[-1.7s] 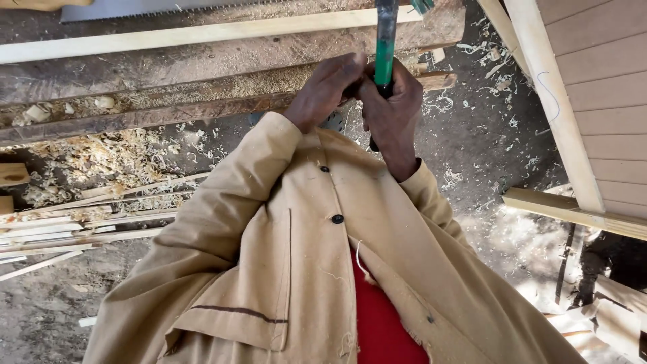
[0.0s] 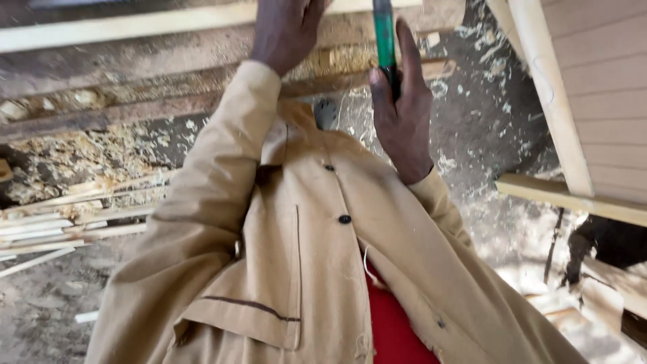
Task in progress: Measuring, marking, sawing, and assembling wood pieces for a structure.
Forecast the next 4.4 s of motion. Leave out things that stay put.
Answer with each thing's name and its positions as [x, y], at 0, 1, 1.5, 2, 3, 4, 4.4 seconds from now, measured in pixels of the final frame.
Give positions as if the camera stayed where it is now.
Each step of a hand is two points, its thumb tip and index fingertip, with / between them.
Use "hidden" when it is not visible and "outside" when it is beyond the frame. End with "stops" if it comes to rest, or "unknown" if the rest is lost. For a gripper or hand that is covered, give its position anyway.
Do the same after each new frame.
green and black claw hammer: [384, 35] [338, 37] [314, 55] [316, 47] [326, 41] outside outside
right hand: [374, 68]/[394, 34] [321, 80]/[339, 23] [308, 96]/[312, 45] [312, 85]/[318, 33] [293, 76]/[301, 77] [332, 21]/outside outside

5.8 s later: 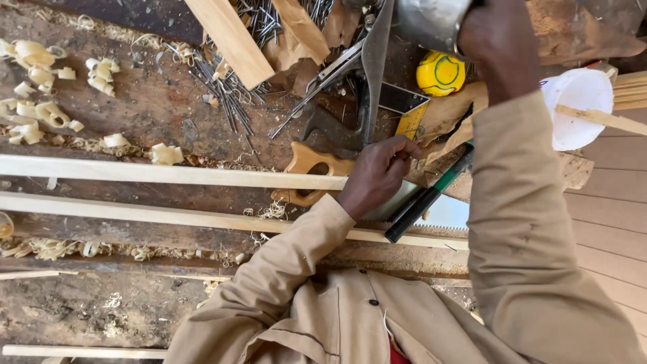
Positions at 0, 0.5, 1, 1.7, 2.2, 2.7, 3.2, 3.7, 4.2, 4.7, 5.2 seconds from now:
shiny metal tin: [430, 20] [412, 6] [421, 38] hidden hidden hidden hidden hidden hidden hidden hidden
bunch of small nails: hidden hidden [476, 50] [472, 182] stops
left hand: [399, 158]/[415, 154] [397, 154]/[412, 153] [399, 148]/[417, 161] [416, 190]/[418, 182] [407, 170]/[409, 165] [408, 172]/[412, 170] [411, 172]/[428, 165] [417, 167]/[433, 163] [405, 167]/[413, 183] [418, 188]/[420, 189] [417, 196]/[415, 202]
right hand: outside outside [488, 45]/[494, 40] [444, 175]/[444, 172] [464, 162]/[460, 166] unknown

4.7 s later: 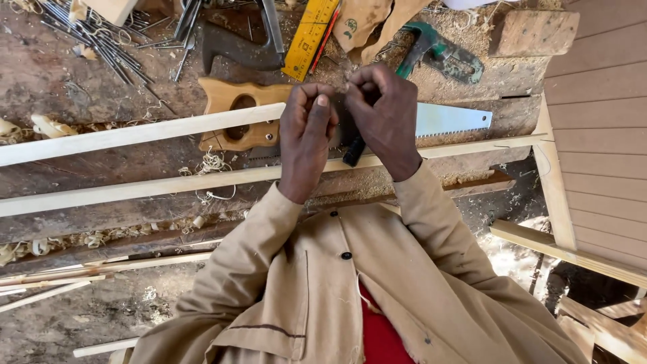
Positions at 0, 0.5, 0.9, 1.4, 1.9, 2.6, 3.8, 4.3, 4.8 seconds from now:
bunch of small nails: [349, 69] [349, 69] [349, 69] [349, 69] [349, 69] [349, 69] [360, 48] [360, 48] [346, 77]
left hand: [324, 96]/[332, 95] [330, 106]/[334, 114] [315, 102]/[331, 109] [355, 130]/[352, 132] [332, 128]/[349, 128] [345, 104]/[344, 105] [354, 67]/[352, 55] [358, 59]/[357, 50] [342, 77]/[345, 73]
right hand: [348, 81]/[354, 82] [361, 95]/[363, 94] [340, 77]/[347, 77] [376, 115]/[378, 114] [389, 88]/[389, 93] [375, 90]/[371, 98] [363, 65]/[365, 58] [362, 55]/[365, 55] [367, 75]/[379, 68]

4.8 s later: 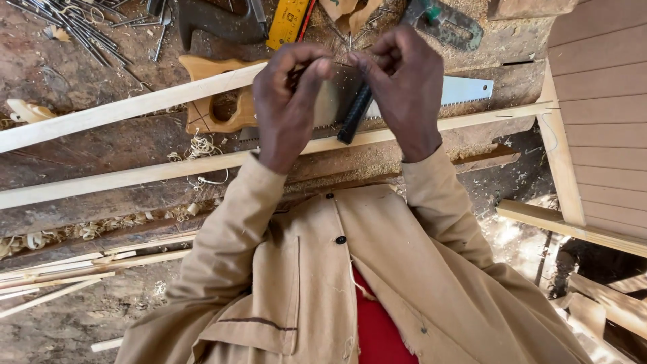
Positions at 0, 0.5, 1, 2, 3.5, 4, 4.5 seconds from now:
green and black claw hammer: [384, 61] [506, 67] [377, 174] [338, 164] [269, 187] [253, 205] [241, 207]
left hand: [324, 63]/[328, 58] [301, 116]/[301, 114] [311, 107]/[312, 108] [298, 135]/[305, 130] [223, 109]/[216, 111] unknown
right hand: [354, 59]/[366, 51] [469, 90]/[513, 53] [383, 190]/[392, 153] [323, 174]/[329, 152] [291, 193]/[300, 159] [290, 193]/[292, 164] [290, 187]/[289, 158]

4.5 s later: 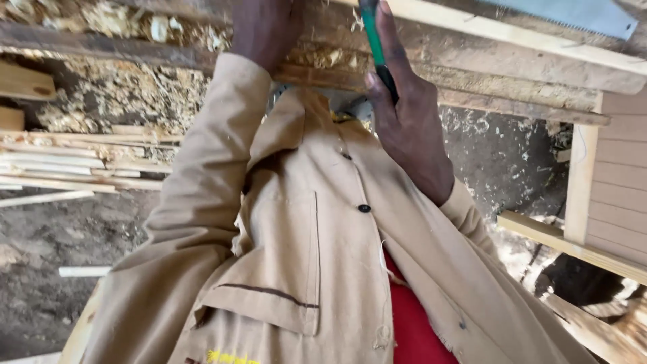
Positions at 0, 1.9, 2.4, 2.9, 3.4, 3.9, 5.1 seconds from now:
green and black claw hammer: [373, 40] [269, 40] [271, 27] [344, 14] [373, 41] [329, 45] [241, 17]
right hand: [381, 77]/[404, 29] [283, 84]/[278, 26] [284, 64]/[270, 11] [339, 56]/outside [344, 73]/[352, 63] [307, 74]/[310, 68] [254, 57]/outside

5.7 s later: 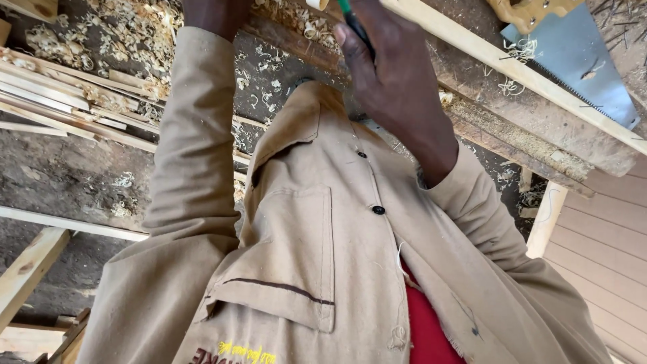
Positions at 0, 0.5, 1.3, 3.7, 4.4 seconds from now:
green and black claw hammer: [346, 8] [383, 15] [380, 31] outside [339, 2]
left hand: outside/[234, 0] outside [344, 46]/[371, 37] outside/[160, 2] [315, 24]/[317, 5]
right hand: [345, 25]/outside [368, 38]/outside [354, 53]/[362, 56] [327, 20]/outside [320, 37]/[332, 31]

